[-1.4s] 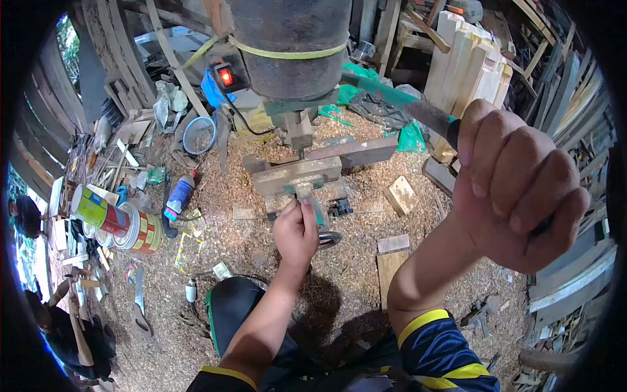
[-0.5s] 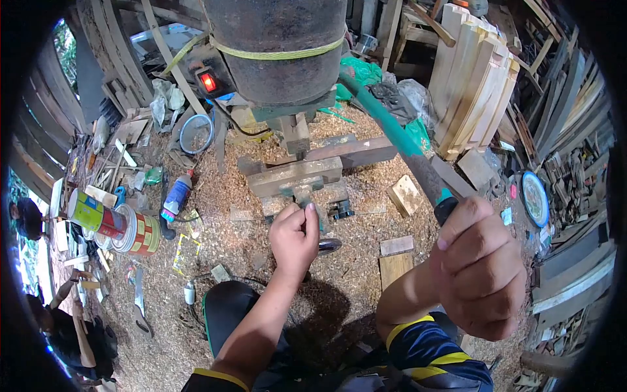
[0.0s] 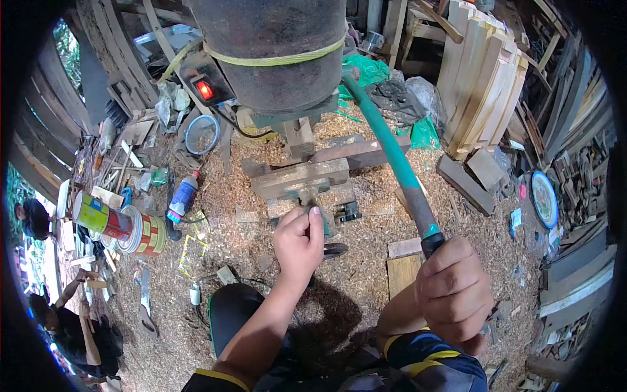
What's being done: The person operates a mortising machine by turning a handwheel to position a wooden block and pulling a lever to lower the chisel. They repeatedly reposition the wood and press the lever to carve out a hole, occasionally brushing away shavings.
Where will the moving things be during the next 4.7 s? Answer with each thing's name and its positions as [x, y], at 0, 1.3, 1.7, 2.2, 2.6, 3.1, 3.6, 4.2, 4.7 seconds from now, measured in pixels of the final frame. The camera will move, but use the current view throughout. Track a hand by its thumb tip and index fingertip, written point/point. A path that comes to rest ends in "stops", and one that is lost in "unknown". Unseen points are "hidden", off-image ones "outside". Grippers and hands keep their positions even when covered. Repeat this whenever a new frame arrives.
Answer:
green metal lever with black grip: [402, 169] [409, 185] [397, 180] [370, 184] [363, 179] [364, 173] [480, 265] [439, 2] [427, 23]
black metal handwheel: [327, 250] [317, 253] [316, 250] [318, 247] [319, 249] [322, 258] [321, 262] [319, 266] [320, 252]
left hand: [315, 209]/[311, 227] [318, 238]/[314, 240] [319, 240]/[309, 248] [315, 241]/[310, 247] [315, 238]/[309, 246] [318, 241]/[312, 247] [315, 243]/[314, 241] [328, 292]/[295, 247] [319, 280]/[292, 243]
right hand: [486, 344]/[441, 320] [409, 246]/[432, 272] [393, 254]/[415, 271] [377, 227]/[381, 216] [370, 219]/[381, 202] [362, 230]/[378, 212] [586, 256]/[547, 216] unknown

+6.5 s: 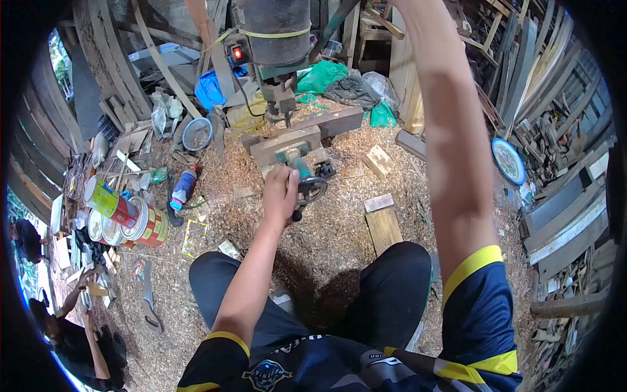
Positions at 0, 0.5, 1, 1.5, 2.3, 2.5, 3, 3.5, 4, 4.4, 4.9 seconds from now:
green metal lever with black grip: [334, 24] [347, 46] [348, 76] [343, 114] [335, 126] [341, 119] [363, 57] [354, 32] [347, 34] stops
left hand: [297, 171]/[293, 175] [307, 166]/[300, 178] [305, 170]/[300, 176] [302, 172]/[297, 176] [302, 175]/[299, 178] [302, 174]/[299, 177] [310, 183]/[302, 180] [310, 212]/[284, 183] [304, 214]/[283, 185] [302, 213]/[283, 184] [299, 215]/[282, 185]
right hand: outside [441, 20]/[423, 56] [436, 119]/[409, 151] [393, 188]/[379, 196] [348, 205]/[359, 205] [359, 195]/[370, 200] [411, 12]/[411, 63] outside outside outside outside

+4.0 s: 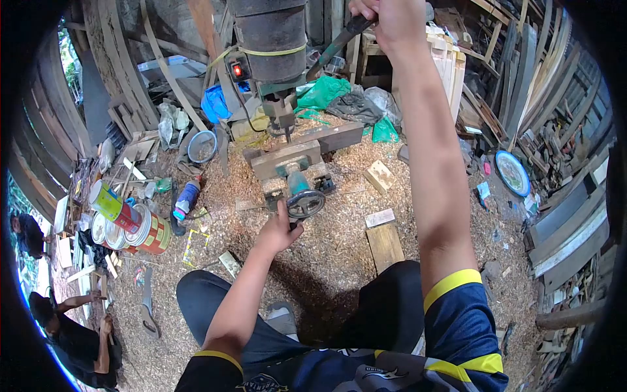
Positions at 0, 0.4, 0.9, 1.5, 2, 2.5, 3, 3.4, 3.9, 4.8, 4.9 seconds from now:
green metal lever with black grip: [333, 47] [330, 49] [335, 47] [339, 66] [331, 62] [344, 112] [342, 142] [332, 151] [333, 141] [324, 145] [325, 145]
left hand: [302, 227]/[282, 198] [300, 226]/[282, 197] [298, 228]/[281, 198] [293, 203]/[288, 201] [299, 179]/[297, 187] [299, 186]/[296, 191] stops
right hand: outside outside outside [414, 33]/[397, 75] [426, 67]/[405, 102] [404, 166]/[383, 183] [386, 206]/[373, 213] [349, 217]/[343, 215] [339, 185]/[339, 190] [337, 179]/[341, 183] [337, 179]/[341, 185]

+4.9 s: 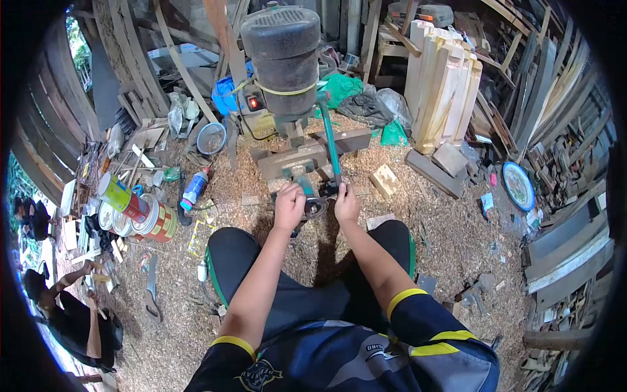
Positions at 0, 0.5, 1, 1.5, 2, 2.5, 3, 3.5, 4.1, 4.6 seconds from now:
green metal lever with black grip: [332, 150] [345, 143] [369, 48] [350, 20] [332, 53] [332, 53] [332, 53] [332, 53] [348, 9] [348, 57]
left hand: [302, 194]/[300, 198] [300, 195]/[299, 198] [301, 200]/[296, 201] [301, 210]/[289, 212] [300, 211]/[289, 210] [294, 213]/[289, 206] [294, 216]/[290, 208] [294, 208]/[287, 204] [289, 179]/[291, 193] [291, 181]/[292, 197]
right hand: [342, 184]/[345, 189] [360, 183]/[369, 168] outside [384, 6]/[372, 1] [330, 210]/[333, 198] [324, 208]/[321, 200] [325, 209]/[321, 201] [330, 200]/[327, 193] outside [405, 5]/[390, 51]

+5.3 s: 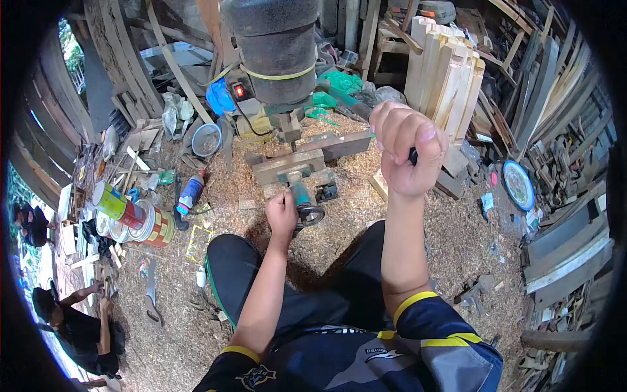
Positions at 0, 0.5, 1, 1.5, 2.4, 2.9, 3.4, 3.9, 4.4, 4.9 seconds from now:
green metal lever with black grip: [358, 108] [353, 129] [351, 132] [350, 143] [337, 19] [333, 34] stops
left hand: [287, 189]/[287, 205] [288, 189]/[289, 206] [285, 189]/[287, 207] [286, 190]/[289, 208] [287, 189]/[290, 203] [285, 218]/[282, 214] [287, 218]/[278, 206] [287, 219]/[276, 206] [283, 219]/[273, 206] [289, 184]/[295, 194]
right hand: [425, 129]/[402, 159] [416, 204]/[390, 205] [411, 220]/[380, 216] [406, 226]/[377, 225] outside [326, 194]/[321, 190] [326, 212]/[321, 215] [325, 212]/[319, 217] [325, 212]/[317, 218] [352, 167]/[341, 170]

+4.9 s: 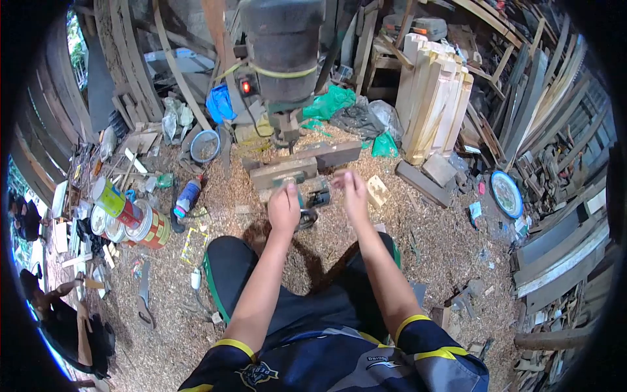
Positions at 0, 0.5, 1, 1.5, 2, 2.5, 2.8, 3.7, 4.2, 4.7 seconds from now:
green metal lever with black grip: [336, 41] [342, 29] [347, 69] [343, 64] [331, 61] [335, 87] [342, 108] [343, 138] [342, 109] [328, 19]
black metal handwheel: [303, 220] [303, 218] [303, 214] [302, 209] [304, 208] [305, 205] [306, 206] [305, 211] [302, 214] [297, 215]
right hand: [346, 172]/[336, 175] outside [396, 8]/[387, 42] [414, 22]/[398, 53] [401, 46]/[390, 89] [392, 124]/[388, 147] [391, 169]/[384, 178] [389, 212]/[368, 215] [427, 153]/[385, 167] [378, 1]/outside

